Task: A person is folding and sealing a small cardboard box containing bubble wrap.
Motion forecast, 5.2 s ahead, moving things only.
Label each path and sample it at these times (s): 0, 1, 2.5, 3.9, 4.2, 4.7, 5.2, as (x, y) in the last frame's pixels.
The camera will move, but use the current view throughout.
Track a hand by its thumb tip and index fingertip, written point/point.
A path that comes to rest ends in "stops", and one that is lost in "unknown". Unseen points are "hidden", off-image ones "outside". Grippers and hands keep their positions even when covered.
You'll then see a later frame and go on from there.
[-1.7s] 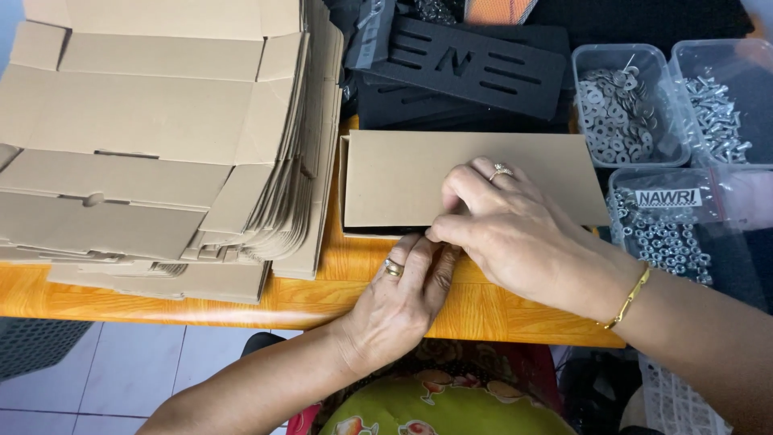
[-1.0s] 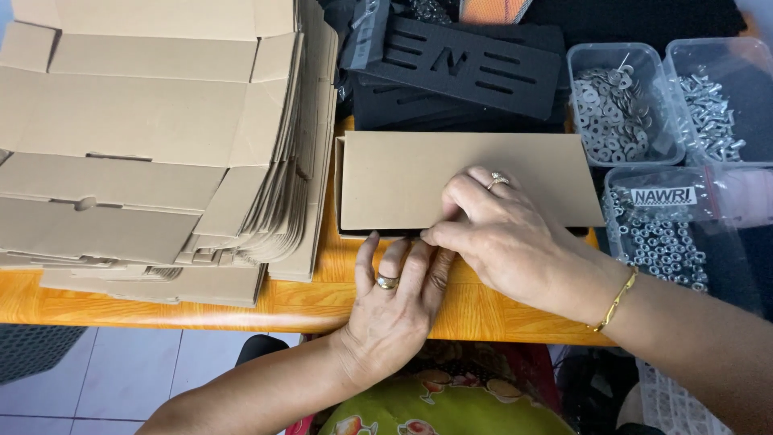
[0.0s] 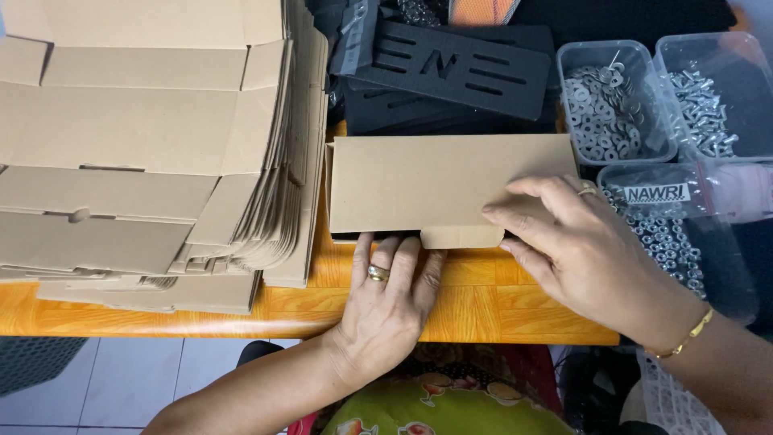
left hand: (414, 281)/(439, 242) (418, 270)/(438, 240) (414, 238)/(414, 244) (424, 237)/(430, 239) (423, 239)/(430, 240) (436, 247)/(438, 241) (457, 274)/(475, 245)
right hand: (510, 243)/(490, 210) (493, 232)/(498, 243) (493, 233)/(495, 240) (503, 225)/(503, 229) (500, 230)/(503, 236) (535, 216)/(530, 197) (515, 220)/(508, 208)

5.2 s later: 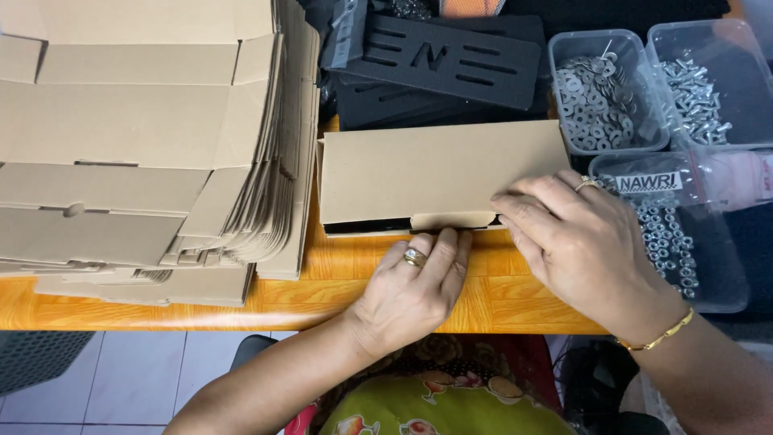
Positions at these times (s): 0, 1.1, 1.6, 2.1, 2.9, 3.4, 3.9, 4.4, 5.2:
left hand: (447, 262)/(465, 234) (462, 247)/(474, 227) (467, 256)/(476, 233) (450, 216)/(451, 216) (444, 223)/(451, 198) (442, 229)/(452, 198) (444, 228)/(453, 201) (447, 230)/(454, 205) (442, 218)/(454, 217)
right hand: (504, 209)/(497, 196) (499, 204)/(498, 200) (498, 222)/(509, 224) (490, 216)/(490, 219) (487, 235)/(490, 230) (473, 244)/(479, 234) (468, 248)/(474, 236) stops

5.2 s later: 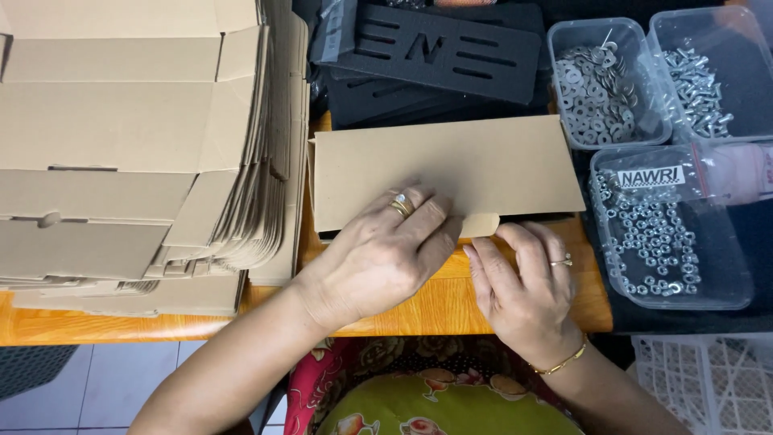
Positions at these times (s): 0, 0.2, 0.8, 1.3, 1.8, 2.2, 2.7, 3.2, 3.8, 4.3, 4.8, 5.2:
left hand: (442, 220)/(455, 219) (441, 234)/(455, 235) (443, 237)/(451, 232) (448, 236)/(441, 245) (444, 230)/(442, 239) (462, 235)/(451, 240) (463, 239)/(452, 245) (453, 249)/(445, 246) (474, 252)/(468, 247) (470, 247)/(462, 244) (464, 239)/(458, 236) (470, 230)/(465, 231)
right hand: (468, 249)/(479, 239) (465, 248)/(481, 241) (470, 256)/(476, 238) (477, 260)/(479, 242) (478, 253)/(479, 232) (479, 242)/(477, 232) (496, 220)/(496, 220) (493, 216)/(493, 222) stops

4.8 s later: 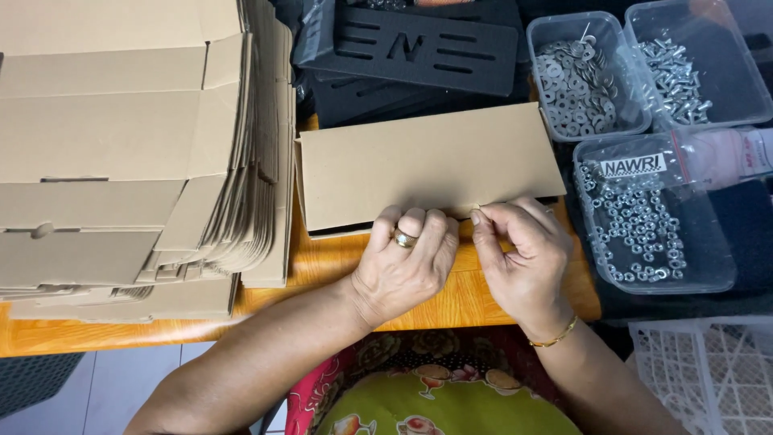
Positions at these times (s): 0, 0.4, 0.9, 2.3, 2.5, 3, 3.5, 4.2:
left hand: (448, 235)/(444, 232) (452, 225)/(449, 226) (455, 220)/(453, 221) (395, 204)/(396, 212) (389, 205)/(389, 219) (391, 207)/(394, 222) (394, 215)/(402, 222) (413, 221)/(421, 225)
right hand: (478, 209)/(477, 217) (479, 208)/(478, 217) (470, 225)/(464, 225) (453, 224)/(461, 231) (442, 227)/(456, 232) (428, 233)/(421, 231) (442, 226)/(451, 202) (447, 224)/(456, 225)

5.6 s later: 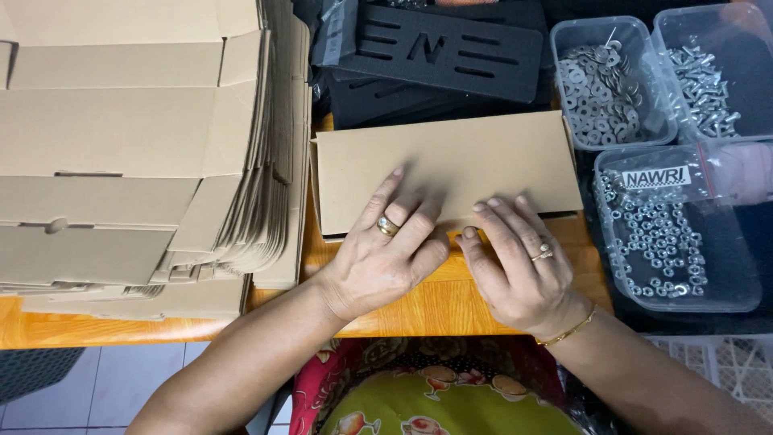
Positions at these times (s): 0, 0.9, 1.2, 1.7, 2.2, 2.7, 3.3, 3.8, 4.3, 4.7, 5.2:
left hand: (448, 222)/(437, 237) (457, 226)/(451, 232) (452, 232)/(449, 231) (419, 237)/(406, 241) (415, 259)/(440, 234) (450, 254)/(468, 230) (473, 258)/(484, 236) (453, 252)/(472, 226) (450, 239)/(461, 230) (456, 242)/(458, 190) (456, 220)/(462, 189)
right hand: (461, 235)/(464, 233) (462, 246)/(458, 235) (456, 239)/(460, 227) (470, 220)/(477, 208) (474, 217)/(480, 205) (466, 220)/(480, 199) (481, 213)/(480, 200) (473, 213)/(480, 195) (478, 213)/(493, 191) (495, 234)/(506, 227) (504, 219)/(516, 204)

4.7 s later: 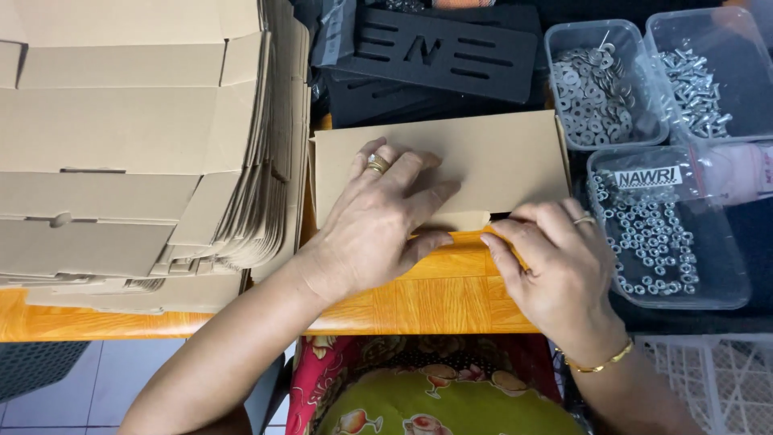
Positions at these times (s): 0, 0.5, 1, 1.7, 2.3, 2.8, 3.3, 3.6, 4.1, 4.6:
left hand: (449, 238)/(451, 187) (448, 217)/(455, 186) (443, 219)/(445, 187) (445, 221)/(446, 191) (454, 235)/(440, 193) (453, 206)/(460, 195) (453, 203)/(437, 202) (451, 219)/(444, 196) (445, 197)/(434, 215) (444, 202)/(445, 208)
right hand: (487, 230)/(498, 224) (496, 216)/(508, 200) (481, 237)/(482, 222) (461, 256)/(468, 234) (476, 244)/(467, 230) (473, 244)/(468, 229) (498, 251)/(468, 228) (496, 248)/(469, 225) (490, 242)/(467, 221) (486, 240)/(471, 224)

